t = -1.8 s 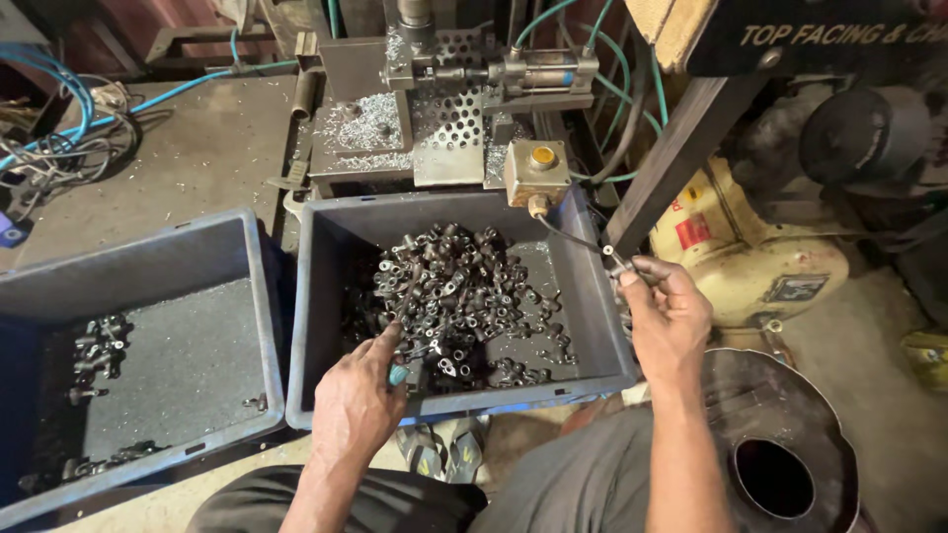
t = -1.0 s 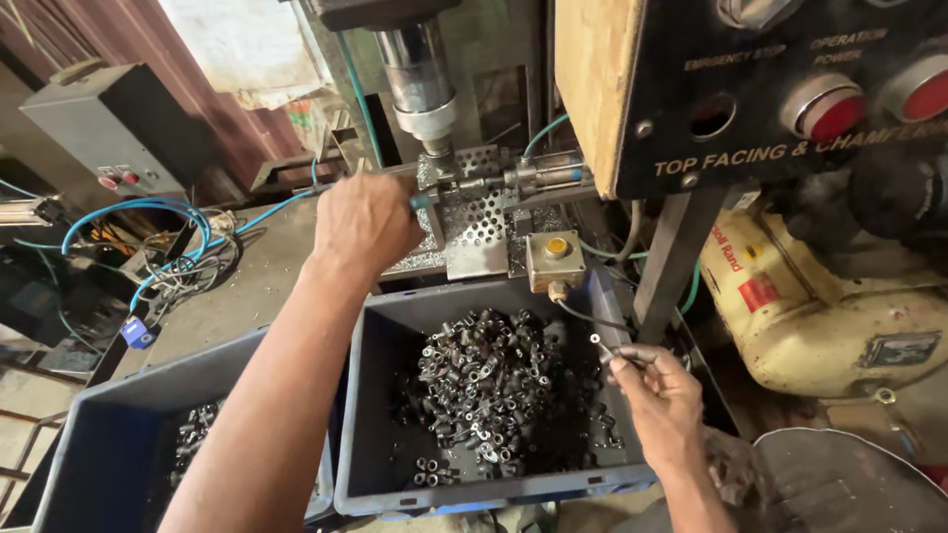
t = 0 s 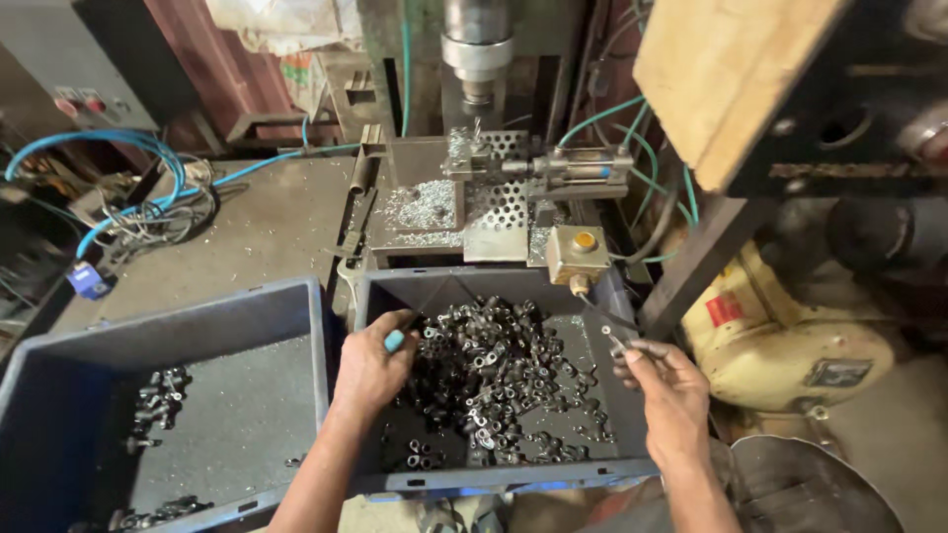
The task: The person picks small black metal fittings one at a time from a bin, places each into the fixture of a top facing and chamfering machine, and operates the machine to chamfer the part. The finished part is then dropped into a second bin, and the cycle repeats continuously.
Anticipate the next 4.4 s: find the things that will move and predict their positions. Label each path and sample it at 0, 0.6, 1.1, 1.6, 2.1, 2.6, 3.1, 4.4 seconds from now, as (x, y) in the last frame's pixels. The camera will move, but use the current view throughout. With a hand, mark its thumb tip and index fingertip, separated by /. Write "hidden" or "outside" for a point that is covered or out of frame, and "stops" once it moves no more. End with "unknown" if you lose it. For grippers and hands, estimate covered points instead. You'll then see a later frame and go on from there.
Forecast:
thin metal tool with blue handle: (396, 339) (400, 332) (405, 336) (405, 333) (403, 327) (236, 338) (161, 372) (491, 433)
small black metal fitting: (618, 343) (499, 187) (507, 176) (488, 173) stops
left hand: (414, 335)/(409, 315) (415, 325)/(411, 305) (418, 329)/(414, 308) (417, 327)/(413, 305) (413, 325)/(405, 297) (238, 352)/(233, 322) (182, 402)/(184, 404) (521, 421)/(513, 394)
right hand: (628, 354)/(627, 344) (518, 186)/(520, 189) (523, 177)/(527, 178) (514, 209)/(515, 194) (568, 283)/(592, 232) (536, 418)/(548, 370) (528, 436)/(534, 394) (544, 402)/(539, 385)

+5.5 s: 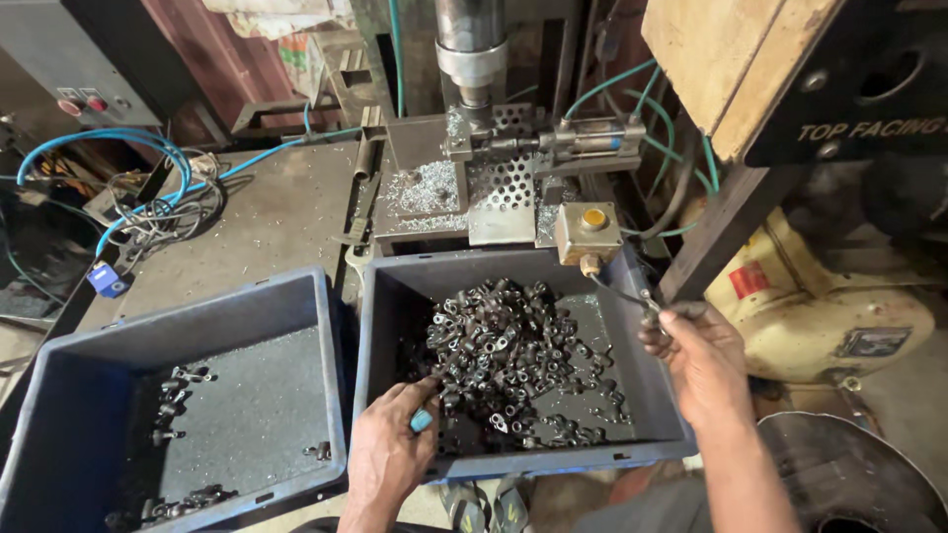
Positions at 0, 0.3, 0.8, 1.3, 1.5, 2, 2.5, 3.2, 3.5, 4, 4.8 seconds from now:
thin metal tool with blue handle: (421, 419) (422, 419) (414, 248) (473, 159) (476, 159) (383, 268) (396, 319) (406, 317) (406, 315) (407, 309) (253, 340)
small black metal fitting: (653, 314) (650, 315) (625, 322) (618, 324) (617, 325) (622, 323) (555, 265) (507, 144) (486, 148) stops
left hand: (432, 405)/(435, 380) (431, 405)/(434, 384) (422, 247)/(428, 234) (450, 166)/(451, 161) (448, 162)/(452, 161) (416, 274)/(414, 258) (413, 312)/(410, 294) (417, 309)/(414, 289) (416, 309)/(411, 288) (419, 304)/(413, 283) (268, 350)/(259, 338)
right hand: (669, 318)/(670, 314) (655, 322)/(657, 317) (623, 331)/(626, 324) (617, 338)/(616, 329) (617, 340)/(617, 332) (624, 336)/(626, 327) (583, 273)/(574, 259) (519, 141)/(524, 139) (567, 204)/(578, 181) (525, 388)/(536, 348) (584, 378)/(590, 352)

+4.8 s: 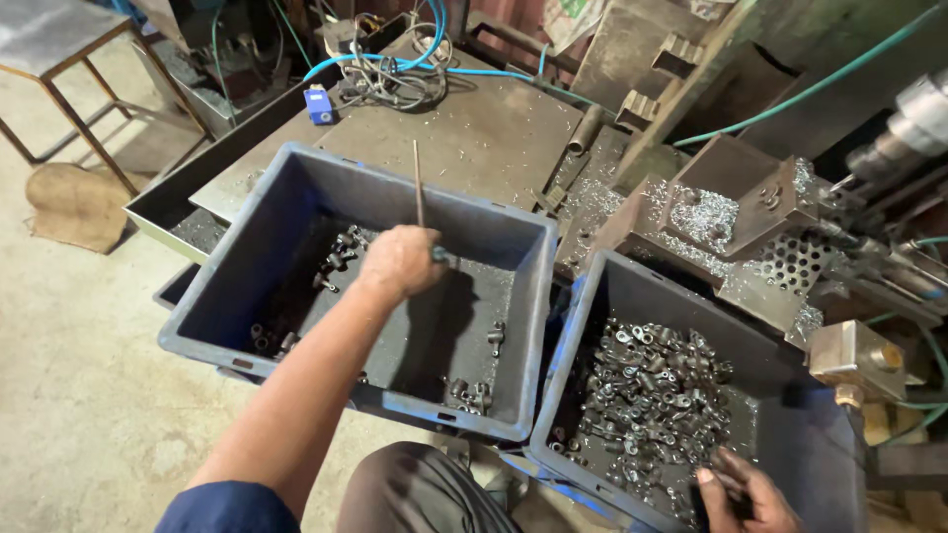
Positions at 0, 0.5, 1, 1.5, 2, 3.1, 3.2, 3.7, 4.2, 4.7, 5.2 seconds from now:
thin metal tool with blue handle: (431, 246) (476, 284) (439, 286) (435, 289) (657, 436) (609, 452) (608, 438) (812, 257) (755, 215) (604, 332) (608, 323)
small black metal fitting: hidden hidden hidden (478, 319) (737, 507) (845, 514) (844, 511) (819, 495) (826, 490) (842, 482) (789, 259)
left hand: (441, 263)/(433, 246) (477, 309)/(474, 313) (454, 323)/(449, 318) (476, 313)/(466, 292) (688, 467)/(686, 455) (609, 463)/(628, 405) (622, 449)/(632, 412) (800, 261)/(812, 244) (765, 239)/(765, 218) (624, 335)/(623, 314) (634, 327)/(629, 302)
right hand: (706, 472)/(724, 453) (809, 531)/(749, 443) outside/(805, 450) (693, 485)/(703, 449) (707, 509)/(742, 469) (784, 511)/(794, 487) (789, 502)/(792, 483) (785, 497)/(790, 484) (795, 496)/(801, 480) (822, 495)/(824, 479) (800, 255)/(797, 256)

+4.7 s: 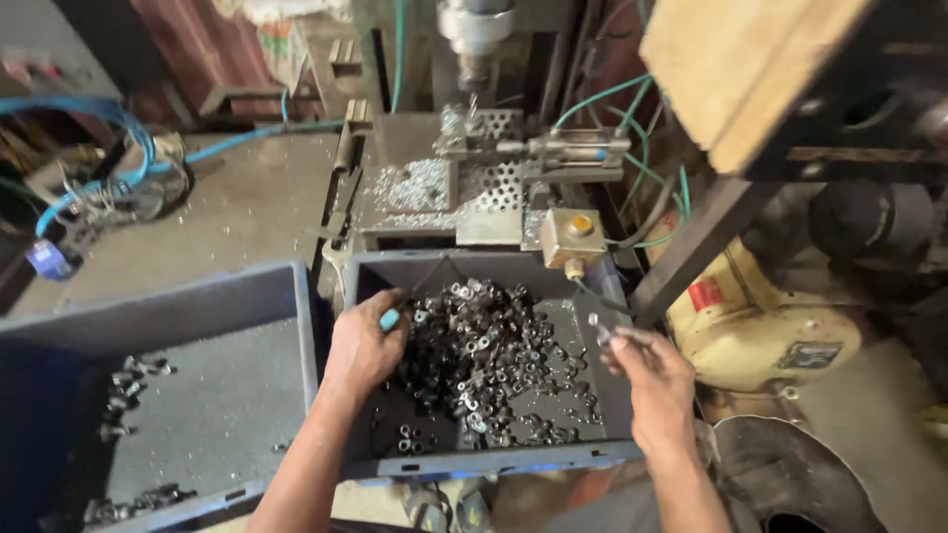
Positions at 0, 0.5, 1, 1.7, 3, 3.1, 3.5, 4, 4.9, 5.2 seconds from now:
thin metal tool with blue handle: (390, 318) (381, 311) (379, 310) (380, 306) (214, 303) (161, 331) (107, 386) (105, 406) (217, 378) (472, 385)
small black metal fitting: (604, 332) (486, 179) (493, 149) (488, 142) hidden hidden hidden (480, 140) stops
small black metal fitting: hidden hidden hidden hidden hidden hidden hidden hidden (249, 369) (510, 378)
left hand: (405, 312)/(401, 294) (400, 302)/(393, 283) (399, 300)/(393, 281) (399, 296)/(393, 278) (226, 309)/(218, 279) (159, 344)/(154, 315) (120, 423)/(118, 431) (114, 430)/(111, 441) (256, 386)/(246, 371) (507, 394)/(507, 377)
right hand: (615, 347)/(614, 333) (511, 169)/(513, 171) (516, 145)/(522, 146) (512, 141)/(515, 145) (530, 390)/(542, 366) (535, 391)/(547, 368) (523, 404)/(532, 372) (510, 404)/(538, 341) (499, 409)/(512, 352) (515, 407)/(511, 350)

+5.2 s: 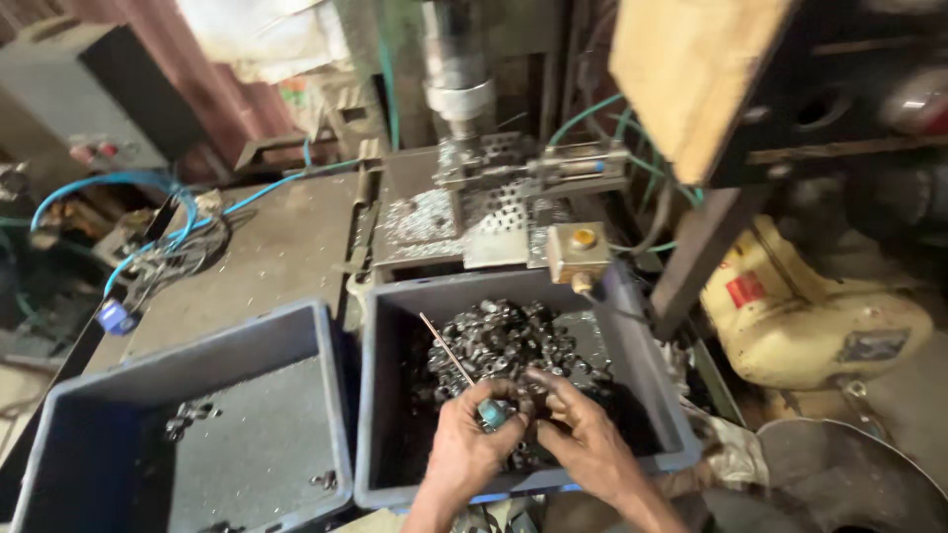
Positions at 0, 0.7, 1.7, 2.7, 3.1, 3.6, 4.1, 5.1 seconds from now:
thin metal tool with blue handle: (489, 410) (465, 400) (474, 183) (392, 341) (398, 338) (399, 338) (400, 334) (167, 394)
small black metal fitting: (527, 400) (561, 394) (632, 349) (623, 341) (491, 235) (495, 173) (474, 175) (474, 175)
left hand: (524, 417)/(524, 400) (492, 419)/(449, 345) (446, 193)/(446, 190) (414, 332)/(407, 316) (414, 331)/(408, 310) (413, 326)/(408, 310) (415, 329)/(406, 309) (176, 423)/(181, 404)
right hand: (536, 428)/(528, 371) (543, 417)/(543, 387) (633, 370)/(632, 356) (646, 357)/(644, 343) (520, 234)/(518, 229) (514, 165)/(518, 165) (578, 250)/(600, 232) (539, 424)/(550, 384)

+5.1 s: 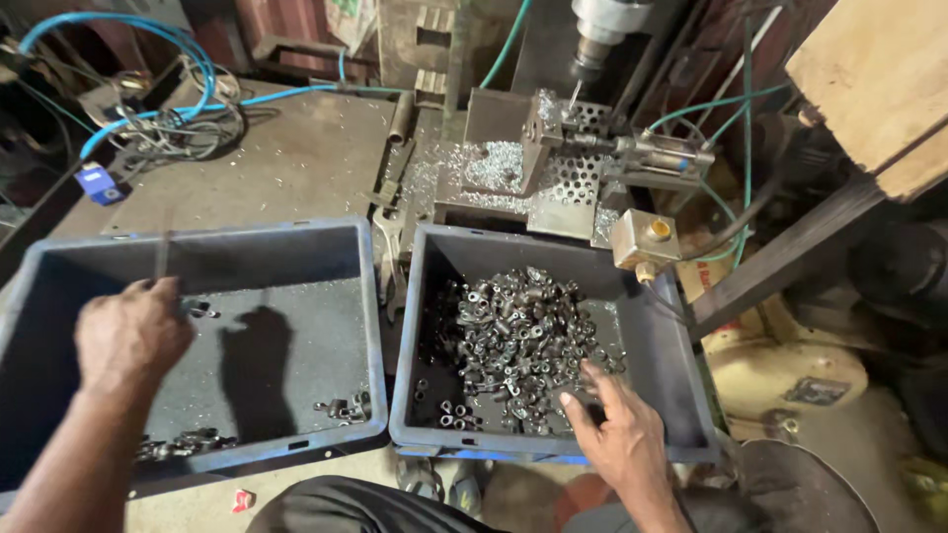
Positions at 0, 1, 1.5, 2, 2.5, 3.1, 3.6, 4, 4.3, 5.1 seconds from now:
thin metal tool with blue handle: (160, 281) (140, 325) (316, 350) (543, 378) (505, 392) (484, 413) (491, 336) (537, 366) (524, 205) (425, 267)
small black metal fitting: hidden (183, 337) (375, 340) (590, 376) (605, 368) (630, 323) (662, 331) (674, 331) (655, 324) (652, 325)
left hand: (166, 314)/(172, 295) (167, 343)/(162, 349) (362, 358)/(360, 347) (583, 390)/(582, 387) (517, 414)/(511, 330) (481, 427)/(485, 354) (500, 342)/(489, 331) (555, 390)/(555, 375) (534, 219)/(528, 199) (455, 272)/(450, 252)
right hand: (566, 398)/(585, 363) (566, 403)/(579, 371) (565, 405)/(572, 373) (590, 393)/(583, 370) (608, 384)/(604, 365) (648, 342)/(645, 326) (674, 341)/(672, 334) (685, 344)/(683, 336) (663, 340)/(662, 331) (660, 344)/(659, 333)

